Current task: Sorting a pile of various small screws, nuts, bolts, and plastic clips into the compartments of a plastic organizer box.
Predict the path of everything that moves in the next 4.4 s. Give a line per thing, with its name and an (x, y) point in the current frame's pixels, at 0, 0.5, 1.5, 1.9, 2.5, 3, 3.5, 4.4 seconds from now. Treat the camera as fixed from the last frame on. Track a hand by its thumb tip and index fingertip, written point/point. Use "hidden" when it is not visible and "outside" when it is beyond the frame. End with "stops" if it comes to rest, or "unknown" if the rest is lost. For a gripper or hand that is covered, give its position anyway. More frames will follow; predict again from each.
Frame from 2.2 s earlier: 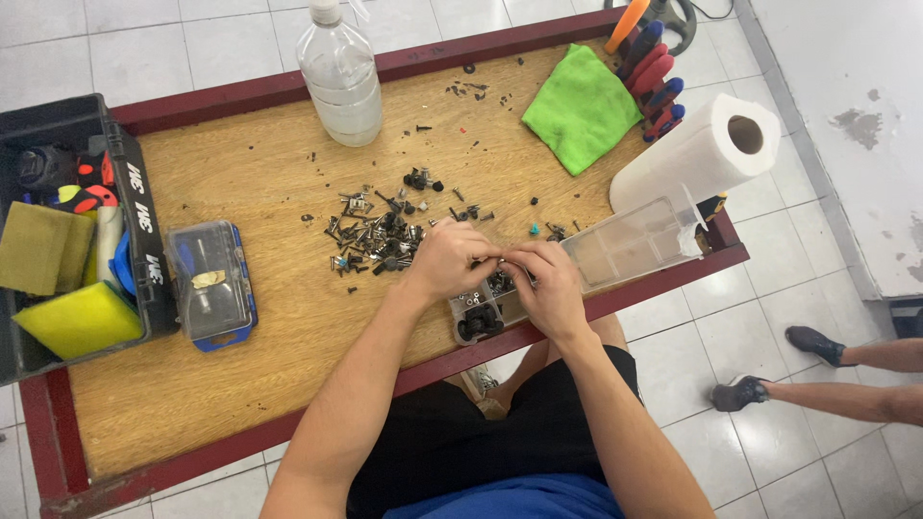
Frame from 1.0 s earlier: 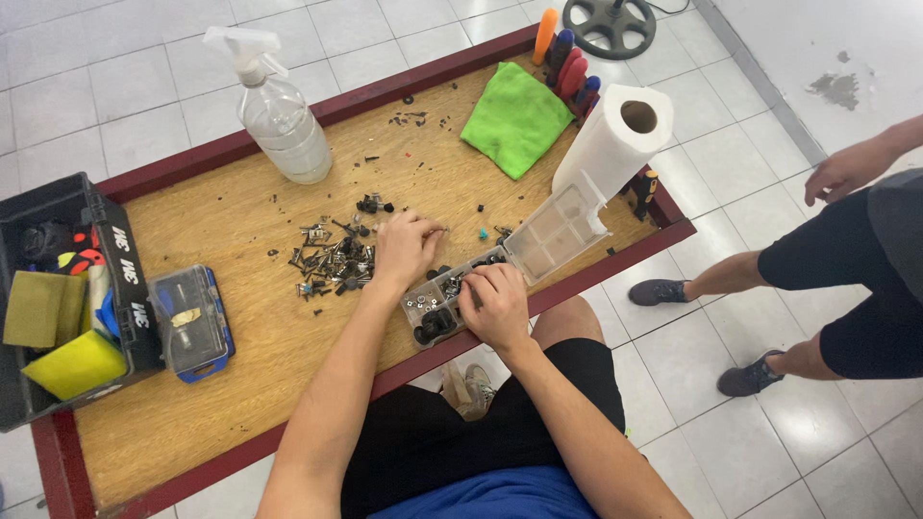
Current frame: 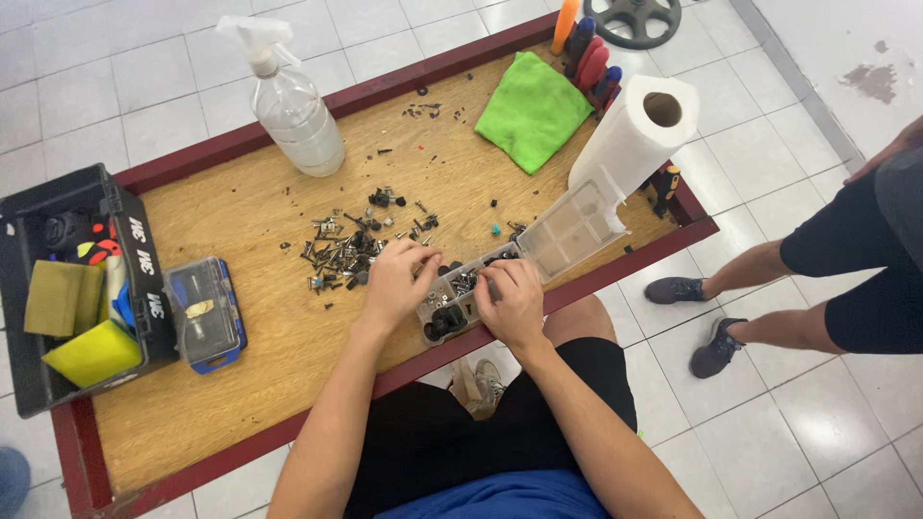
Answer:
clear plastic organizer box with hinged lid: (516, 264) (516, 264) (516, 264) (516, 264) (513, 261) (513, 258) (529, 255) (533, 253)
left hand: (442, 265)/(442, 262) (429, 231)/(428, 228) (478, 265)/(483, 267) (482, 268)/(484, 265) (473, 268)/(476, 264) (472, 270)/(476, 266) (479, 272)/(487, 258) (473, 279)/(478, 272)
right hand: (483, 282)/(481, 281) (480, 278)/(479, 279) (483, 274)/(491, 258) (504, 267)/(507, 266) (512, 272)/(505, 261) (504, 278)/(502, 267) (523, 273)/(525, 267) (517, 294)/(518, 289)

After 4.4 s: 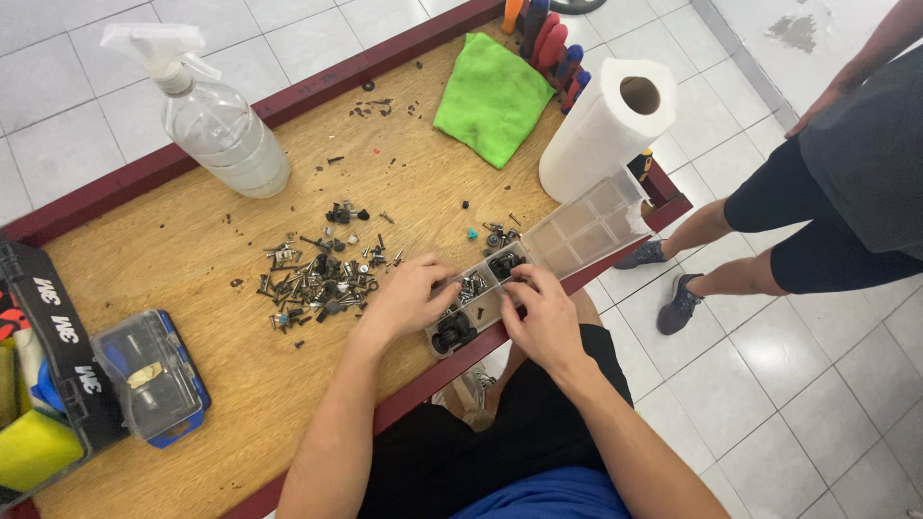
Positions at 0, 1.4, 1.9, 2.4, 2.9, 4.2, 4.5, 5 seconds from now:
clear plastic organizer box with hinged lid: (524, 262) (510, 281) stops
black plastic push clip: hidden hidden hidden hidden (333, 215) (373, 221) (471, 261) (479, 275)
left hand: (460, 294)/(462, 283) (405, 295)/(405, 282) (426, 299)/(429, 292) (402, 307)/(399, 301) (366, 295)/(365, 284) (343, 296)/(342, 294) (359, 296)/(357, 295) (363, 296)/(362, 297)
right hand: (507, 303)/(507, 297) (476, 346)/(479, 344) (505, 306)/(506, 308) (485, 313)/(484, 311) (432, 275)/(430, 263) (406, 230)/(401, 218) (490, 269)/(492, 259) (497, 284)/(491, 276)

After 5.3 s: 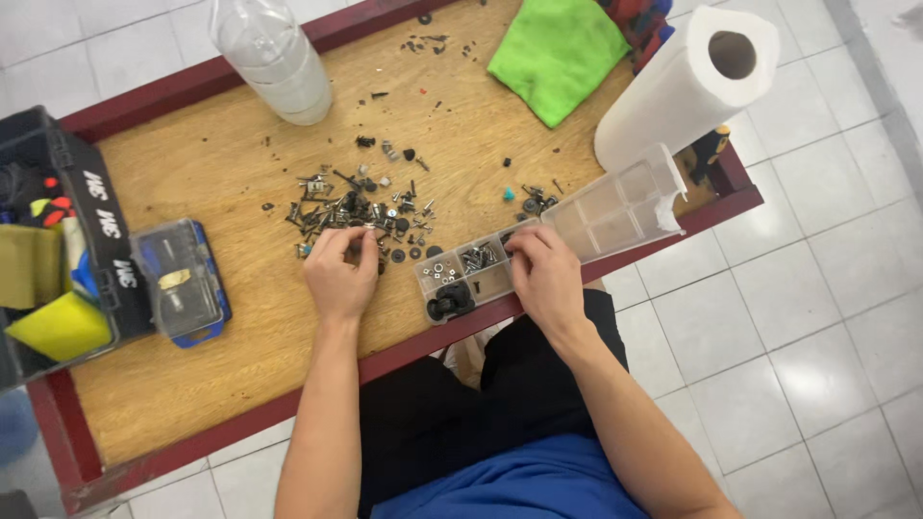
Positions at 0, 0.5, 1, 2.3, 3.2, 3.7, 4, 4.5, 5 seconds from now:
small black plastic clip: (408, 154) (408, 154) (402, 162) (519, 264) hidden hidden hidden hidden hidden
black round-head plastic clip: (365, 141) (365, 141) (365, 141) (365, 141) (365, 141) (361, 149) (407, 207) (539, 265) hidden
left hand: (373, 241)/(372, 242) (362, 237)/(363, 238) (355, 237)/(355, 236) (364, 233)/(363, 237) (358, 236)/(359, 235) (351, 240)/(351, 242) (353, 237)/(353, 239) (356, 239)/(357, 242) (303, 270)/(304, 269)
right hand: (518, 257)/(508, 255) (457, 216)/(452, 207) (400, 175)/(399, 163) (531, 272)/(521, 262) (387, 195)/(380, 184) (360, 162)/(347, 153) (402, 219)/(398, 207) (545, 281)/(545, 273) (519, 288)/(509, 283)

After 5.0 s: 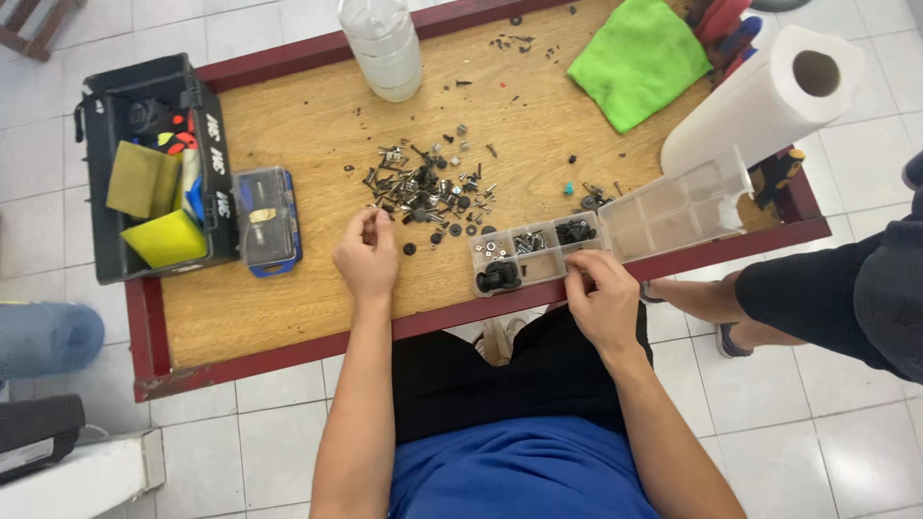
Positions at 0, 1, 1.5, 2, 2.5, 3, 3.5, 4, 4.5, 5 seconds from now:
mate cup with metal straw: hidden (667, 42) (667, 42) (667, 42) (667, 42) (600, 84) (593, 84) (585, 92) (578, 99) (574, 99)
left hand: (382, 221)/(382, 220) (426, 235)/(427, 233) (413, 229)/(405, 232) (411, 226)/(409, 229) (416, 233)/(417, 233) (425, 232)/(423, 231) stops
right hand: (575, 272)/(566, 265) (594, 254)/(596, 243) (707, 293)/(699, 269) (768, 130)/(766, 131) (535, 194)/(546, 177) (568, 134)/(640, 87) (559, 135)/(632, 98) (536, 144)/(613, 94) (536, 147)/(603, 99) (523, 161)/(592, 91)

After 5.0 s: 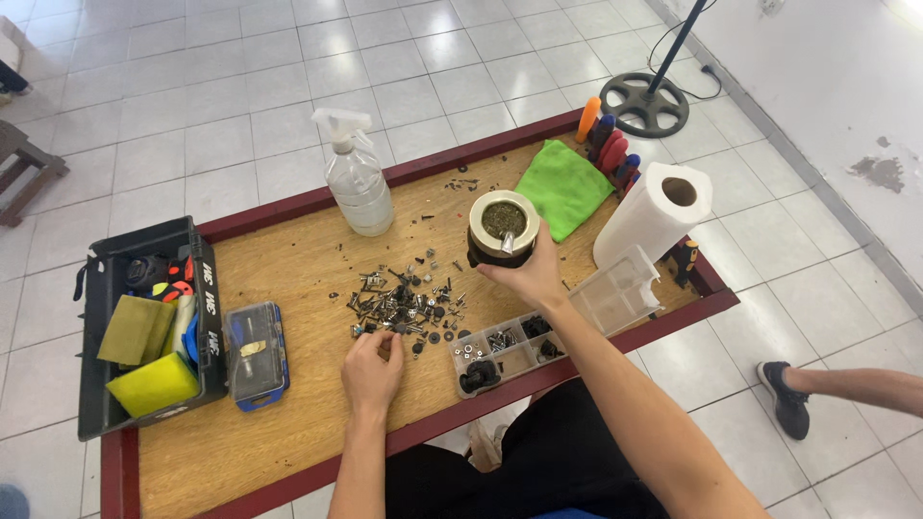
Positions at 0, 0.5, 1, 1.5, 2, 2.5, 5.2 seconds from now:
mate cup with metal straw: (503, 228) (522, 281) (537, 344) (546, 380) (513, 386) (507, 406) (532, 410)
right hand: (475, 273)/(518, 218) (492, 348)/(526, 263) (510, 447)/(545, 323) (574, 493)/(549, 381) (544, 493)/(528, 385) (497, 510)/(526, 362) (509, 441)/(529, 375)

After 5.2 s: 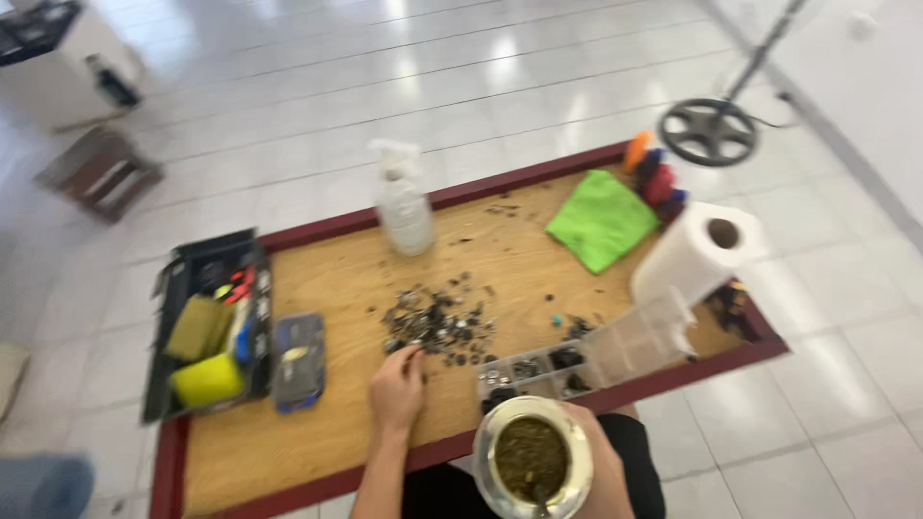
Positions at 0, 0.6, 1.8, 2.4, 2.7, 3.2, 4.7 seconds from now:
mate cup with metal straw: (531, 458) (570, 452) (549, 473) (542, 476) (539, 477) (542, 476) (614, 493)
right hand: (519, 481)/(545, 415) (577, 493)/(583, 423) outside/(568, 434) outside/(562, 434) outside/(559, 436) outside/(562, 433) outside/(648, 420)

